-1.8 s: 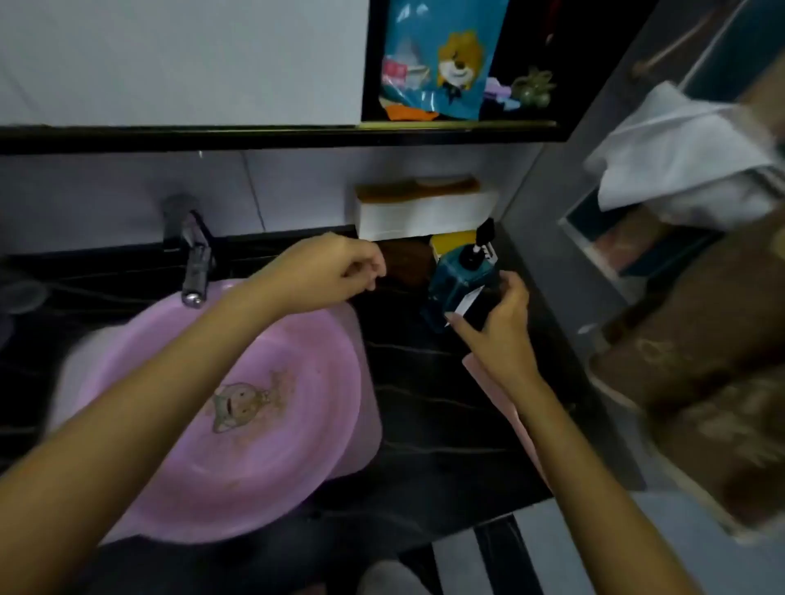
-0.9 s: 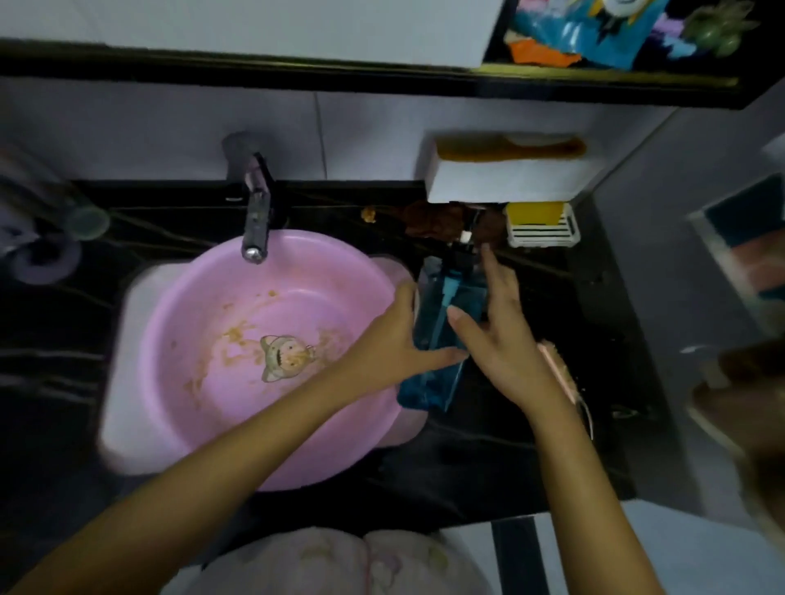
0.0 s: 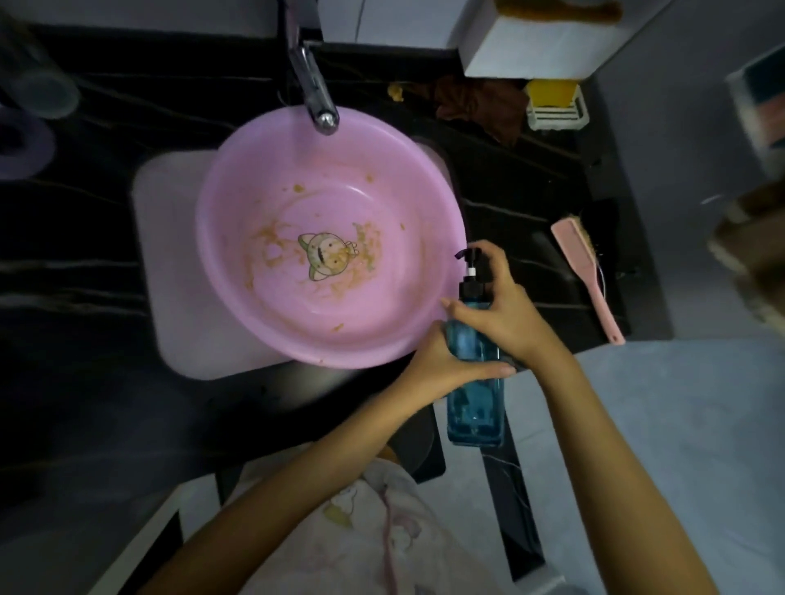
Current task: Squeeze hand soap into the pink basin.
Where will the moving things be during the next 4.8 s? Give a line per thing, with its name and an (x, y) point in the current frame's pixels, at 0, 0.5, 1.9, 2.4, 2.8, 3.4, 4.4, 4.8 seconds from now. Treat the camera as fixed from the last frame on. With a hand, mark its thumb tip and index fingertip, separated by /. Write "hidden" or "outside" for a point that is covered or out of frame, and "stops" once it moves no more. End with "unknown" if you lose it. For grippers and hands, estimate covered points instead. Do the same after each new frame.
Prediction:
blue pump soap bottle: (473, 358) (475, 384) (431, 430) (473, 387) (528, 374) (602, 349) (522, 343) (493, 312)
pink plastic basin: (331, 239) (331, 239) (331, 239) (331, 239) (345, 243) (389, 105) (354, 196) (339, 201)
left hand: (502, 371)/(497, 328) (505, 376)/(490, 344) (453, 414)/(418, 381) (496, 381)/(475, 349) (306, 378)/(335, 339) (304, 85)/(314, 118) (277, 137)/(292, 155) (266, 123)/(282, 146)
right hand: (440, 304)/(464, 243) (432, 317)/(448, 271) (362, 375)/(361, 345) (441, 346)/(451, 263) (550, 325)/(562, 246) (673, 252)/(712, 158) (540, 225)/(549, 215) (517, 158)/(487, 180)

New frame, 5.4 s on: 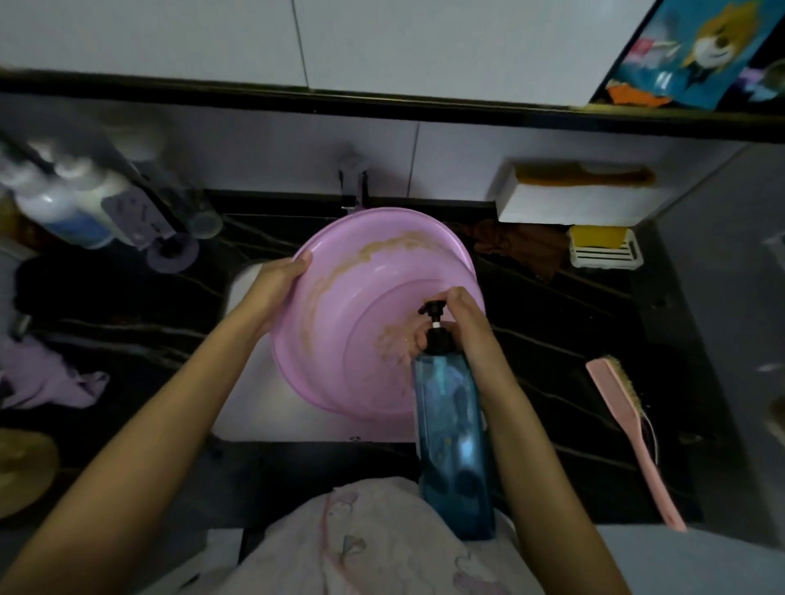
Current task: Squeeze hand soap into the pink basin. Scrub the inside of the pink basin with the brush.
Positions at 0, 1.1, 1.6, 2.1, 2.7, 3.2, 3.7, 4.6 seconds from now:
blue pump soap bottle: (450, 429) (466, 440) (540, 347) (582, 262) (590, 263) stops
pink plastic basin: (374, 313) (374, 313) (368, 316) (371, 318) (389, 364) (365, 337) (365, 353) (360, 348)
pink long-handled scrub brush: (632, 432) (632, 432) (632, 432) (632, 432) (632, 432) (632, 432) (632, 432) (546, 386)
left hand: (309, 255)/(321, 266) (309, 258)/(319, 270) (303, 263)/(310, 278) (304, 267)/(310, 286) (370, 424)/(353, 390) (307, 415)/(308, 387) (297, 429)/(254, 349) (282, 372)/(247, 335)
right hand: (442, 284)/(424, 307) (464, 320)/(453, 335) (655, 283)/(652, 271) (635, 228)/(684, 188) (535, 305)/(517, 325) (469, 377)/(469, 366) (462, 389)/(477, 372) (546, 402)/(571, 364)

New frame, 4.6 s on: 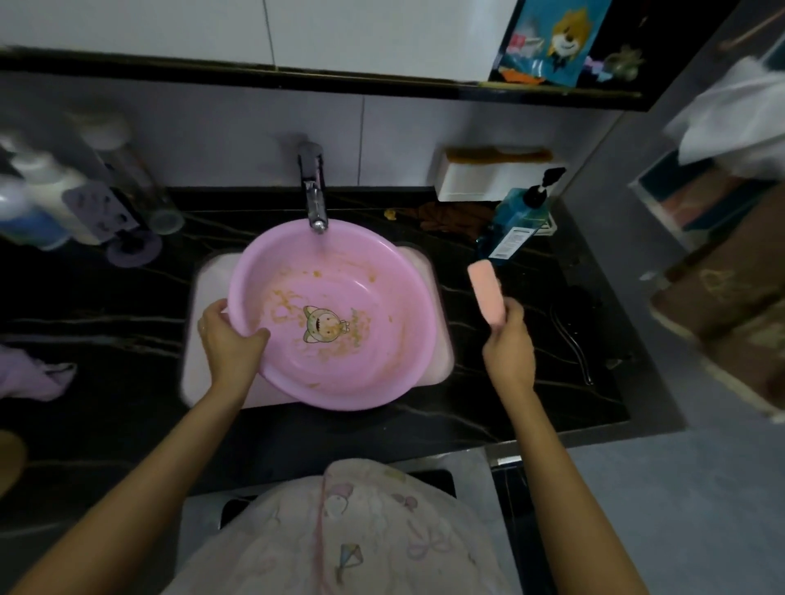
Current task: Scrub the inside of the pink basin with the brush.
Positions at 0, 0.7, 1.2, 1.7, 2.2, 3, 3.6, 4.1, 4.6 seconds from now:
pink long-handled scrub brush: (494, 313) (327, 312) (315, 322) (325, 296) (316, 319) (339, 337) (319, 280) (367, 353) (361, 353)
left hand: (264, 333)/(226, 304) (251, 312)/(241, 287) (252, 314)/(242, 294) (251, 317)/(242, 297) (249, 317)/(242, 298) (251, 317)/(241, 297) (249, 316)/(238, 299) (254, 309)/(244, 290) (251, 315)/(240, 296)
right hand: (497, 329)/(511, 296) (335, 327)/(336, 306) (341, 346)/(319, 322) (349, 314)/(334, 292) (338, 342)/(318, 320) (348, 360)/(346, 336) (346, 310)/(329, 280) (380, 365)/(370, 372) (367, 365)/(364, 376)

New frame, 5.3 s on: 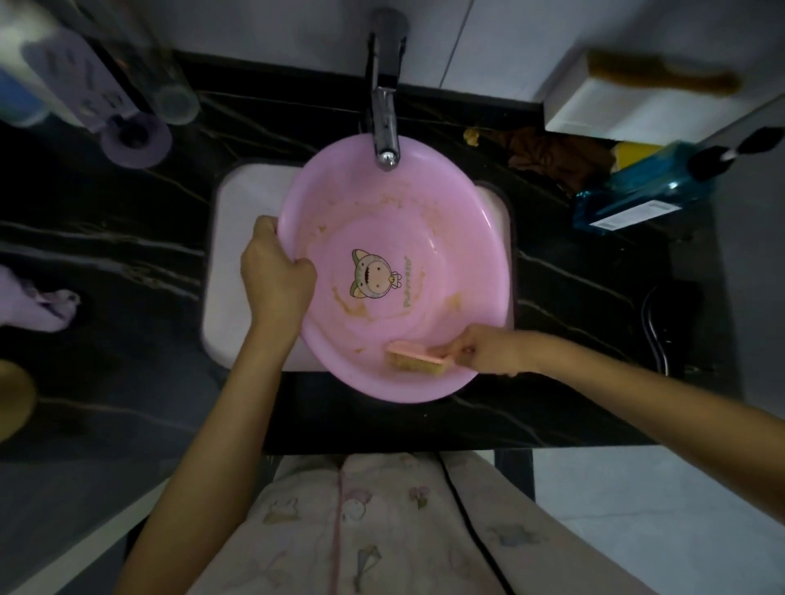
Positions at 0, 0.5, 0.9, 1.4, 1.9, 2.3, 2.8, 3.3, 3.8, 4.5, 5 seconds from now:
pink long-handled scrub brush: (439, 357) (485, 281) (480, 299) (492, 287) (475, 306) (493, 286) (470, 347) (497, 299) (460, 354) (489, 304) (454, 348)
left hand: (297, 259)/(287, 229) (304, 253)/(299, 209) (306, 250)/(304, 202) (305, 247)/(310, 187) (302, 249)/(299, 187) (294, 249)/(290, 184) stops
right hand: (457, 355)/(438, 358) (482, 288)/(486, 292) (472, 292)/(486, 303) (480, 282)/(493, 281) (458, 309)/(477, 304) (489, 288)/(497, 279) (470, 351)/(462, 347) (497, 314)/(490, 288) (465, 358)/(451, 347) (491, 320)/(486, 288) (462, 349)/(457, 346)

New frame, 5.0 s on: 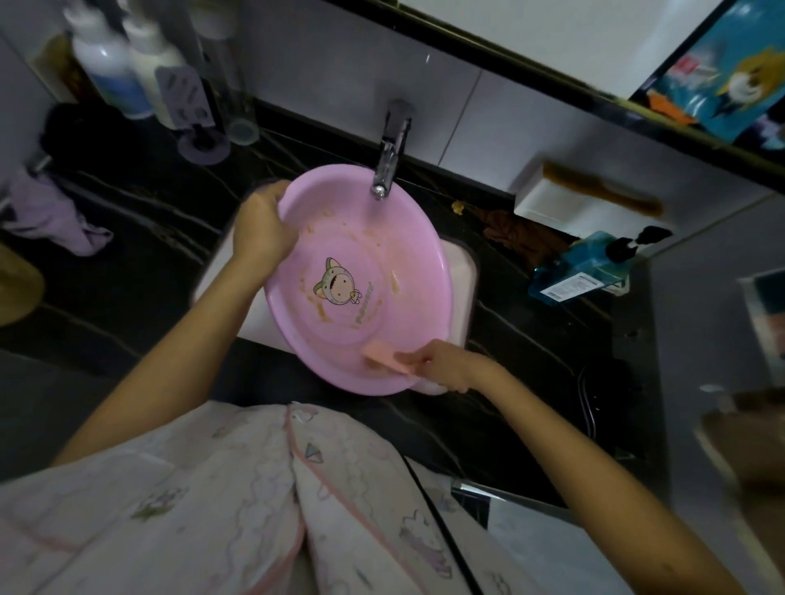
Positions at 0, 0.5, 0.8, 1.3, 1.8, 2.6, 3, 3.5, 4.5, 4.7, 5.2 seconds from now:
pink long-handled scrub brush: (402, 362) (423, 333) (401, 358) (447, 300) (438, 305) (387, 356) (372, 314) (348, 341) (444, 304) (444, 256) (442, 327)
right hand: (408, 362)/(406, 365) (417, 324)/(425, 334) (407, 354)/(405, 353) (435, 290)/(453, 308) (431, 295)/(449, 309) (377, 358)/(383, 350) (370, 317)/(386, 303) (341, 350)/(344, 354) (441, 291)/(453, 302) (428, 255)/(458, 267) (458, 326)/(450, 324)

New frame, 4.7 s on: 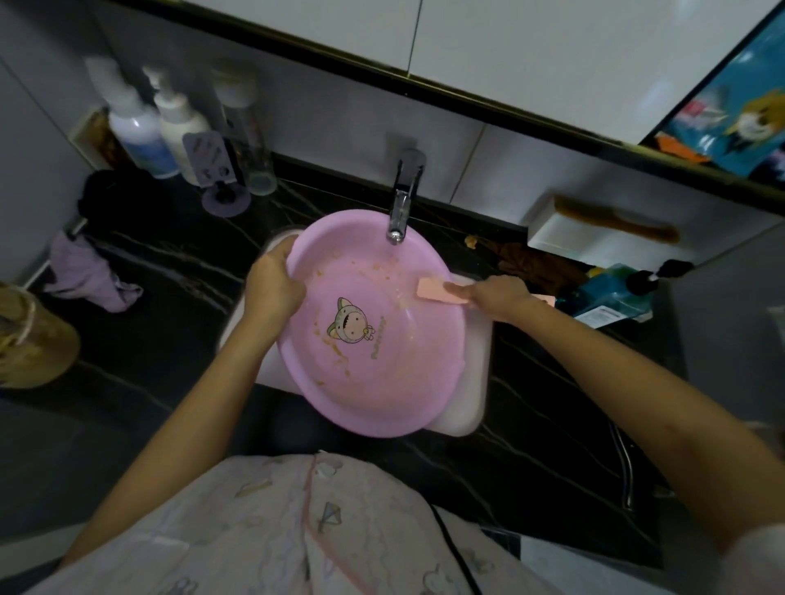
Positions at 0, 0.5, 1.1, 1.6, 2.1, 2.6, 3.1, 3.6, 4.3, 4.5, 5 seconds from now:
pink long-handled scrub brush: (461, 293) (463, 364) (431, 402) (458, 380) (392, 419) (415, 407) (447, 367) (416, 380) (403, 335) (378, 344) (449, 316)
left hand: (297, 284)/(308, 236) (297, 283)/(306, 238) (296, 285)/(305, 239) (301, 287)/(310, 245) (295, 290)/(303, 247) (295, 292)/(303, 250) (299, 291)/(310, 251) (299, 290)/(306, 247) (300, 289)/(312, 242) (296, 288)/(306, 243) (303, 263)/(317, 220)
right hand: (445, 294)/(475, 302) (480, 364)/(471, 360) (428, 410)/(429, 394) (458, 399)/(459, 362) (402, 434)/(391, 409) (417, 413)/(418, 397) (440, 368)/(454, 370) (409, 377)/(413, 379) (395, 330)/(413, 307) (373, 340)/(383, 313) (434, 312)/(449, 317)

